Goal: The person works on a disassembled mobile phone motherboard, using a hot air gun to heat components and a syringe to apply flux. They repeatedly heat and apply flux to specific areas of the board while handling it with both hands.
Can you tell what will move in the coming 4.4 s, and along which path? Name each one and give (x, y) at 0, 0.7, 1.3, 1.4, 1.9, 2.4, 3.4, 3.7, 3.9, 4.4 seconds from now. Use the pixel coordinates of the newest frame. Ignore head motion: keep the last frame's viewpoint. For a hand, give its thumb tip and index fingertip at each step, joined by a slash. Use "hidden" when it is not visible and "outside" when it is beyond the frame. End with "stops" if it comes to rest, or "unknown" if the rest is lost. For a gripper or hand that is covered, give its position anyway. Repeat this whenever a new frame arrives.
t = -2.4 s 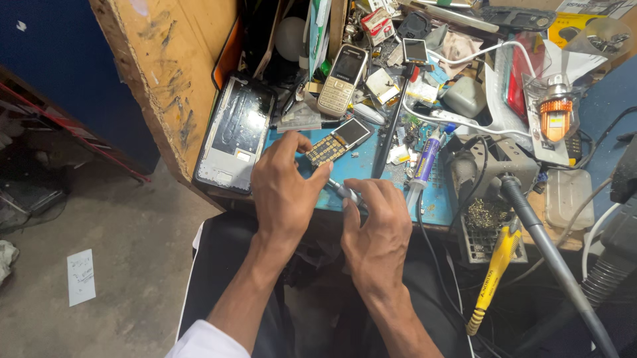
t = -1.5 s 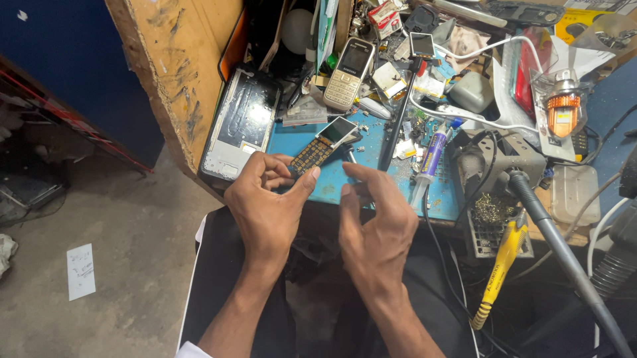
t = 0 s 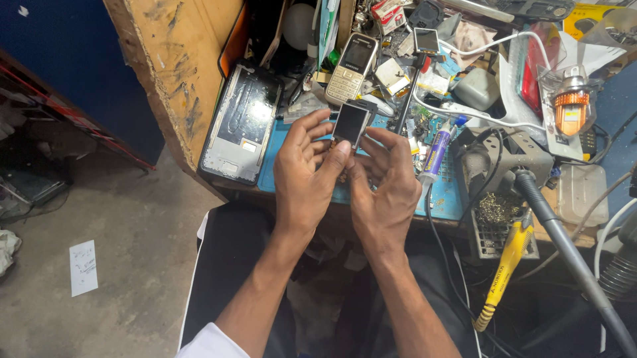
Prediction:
phone motherboard with small screen: (344, 142) (307, 141) (304, 144) (304, 144) (306, 143) stops
silver precision screwdriver: (359, 182) (359, 182) (353, 175) (361, 164) (353, 141) (371, 138) stops
left hand: (347, 145)/(328, 111) (284, 134)/(313, 114) (281, 132)/(309, 112) (282, 132)/(309, 112) (286, 133)/(313, 114) (286, 133)/(313, 115) (290, 132)/(314, 117) stops
right hand: (349, 156)/(370, 135) (342, 168)/(347, 137) (357, 189)/(364, 176) (365, 176)/(366, 168) (357, 167)/(355, 152) (367, 170)/(364, 146) (352, 168)/(351, 156) stops

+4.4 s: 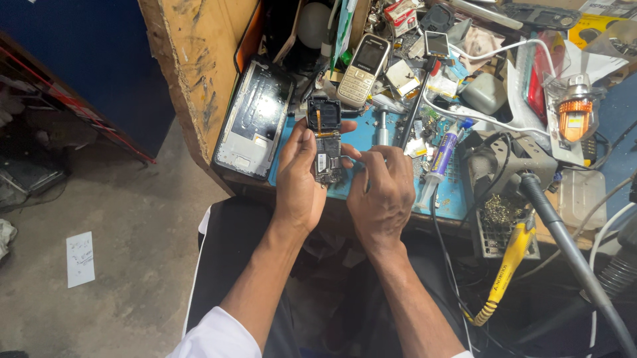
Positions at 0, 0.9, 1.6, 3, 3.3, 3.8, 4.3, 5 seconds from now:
phone motherboard with small screen: (326, 140) (329, 140) (331, 145) (338, 148) (344, 149) (345, 150) (353, 158) (349, 154)
left hand: (307, 126)/(332, 116) (311, 125)/(334, 116) (312, 132)/(331, 115) (324, 146)/(332, 122) (339, 152)/(332, 113) (335, 147)/(335, 116) (343, 148)/(346, 120) (339, 142)/(340, 113)
right hand: (366, 168)/(364, 157) (368, 167)/(368, 156) (380, 159)/(385, 152) (344, 174)/(353, 151) (338, 188)/(358, 149) (366, 170)/(372, 146) (352, 135)/(356, 118) (367, 152)/(369, 145)

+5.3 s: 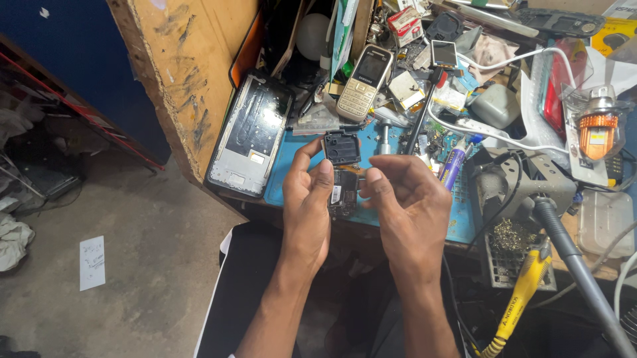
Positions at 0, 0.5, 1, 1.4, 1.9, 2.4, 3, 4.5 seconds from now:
phone motherboard with small screen: (343, 175) (348, 181) (348, 188) (349, 181) stops
gray-handled soldering iron: (568, 251) (568, 251) (568, 251) (568, 251) (568, 251) (568, 251) (568, 251) (540, 238)
left hand: (329, 159)/(333, 136) (335, 165)/(342, 153) (337, 174)/(327, 148) (337, 171)/(332, 140) (336, 174)/(331, 145) (343, 163)/(334, 147) (339, 161)/(337, 145) (338, 161)/(336, 144)
right hand: (370, 168)/(369, 161) (355, 189)/(371, 171) (359, 193)/(369, 176) (358, 197)/(371, 176) (353, 196)/(375, 170) (348, 209)/(361, 183) (383, 232)/(386, 216) (534, 247)/(548, 234)

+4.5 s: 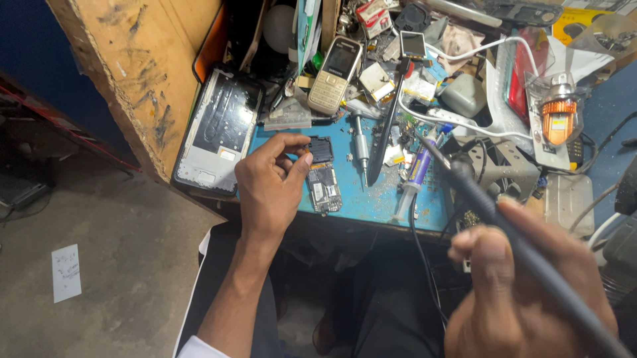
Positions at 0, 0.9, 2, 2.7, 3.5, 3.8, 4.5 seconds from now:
phone motherboard with small screen: (321, 175) (331, 185) (341, 186) (339, 187) stops
gray-handled soldering iron: (503, 224) (455, 198) (416, 213) (425, 199) (419, 196) stops
left hand: (310, 158)/(308, 140) (321, 199)/(301, 179) (316, 187)/(310, 172) stops
right hand: (495, 233)/(510, 220) (423, 185)/(440, 170) (377, 193)/(387, 177) (375, 182)/(380, 182) (369, 183)/(375, 183) (368, 183)/(376, 186) (366, 187)/(374, 190)

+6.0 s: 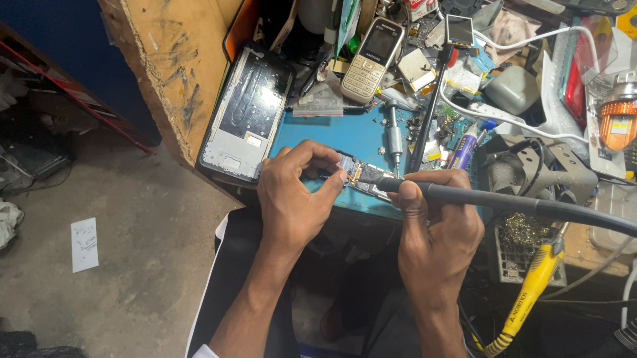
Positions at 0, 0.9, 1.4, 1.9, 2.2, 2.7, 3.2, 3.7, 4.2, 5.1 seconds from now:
gray-handled soldering iron: (462, 196) (460, 204) (461, 209) (458, 213) (451, 218) (441, 223) (442, 229) stops
purple flux syringe: (463, 153) (456, 151) (433, 148) stops
left hand: (344, 174)/(335, 163) (350, 167)/(338, 145) (356, 182)/(349, 153) (356, 176)/(345, 157) (354, 174)/(339, 151) (347, 174)/(329, 141) (345, 173)/(326, 142) (344, 171)/(320, 140) stops
right hand: (402, 179)/(409, 183) (409, 181)/(416, 181) (414, 187)/(418, 179) (408, 188)/(416, 182) (406, 192)/(414, 183) (397, 197)/(404, 188) (406, 211)/(412, 193) (405, 208)/(407, 196) stops

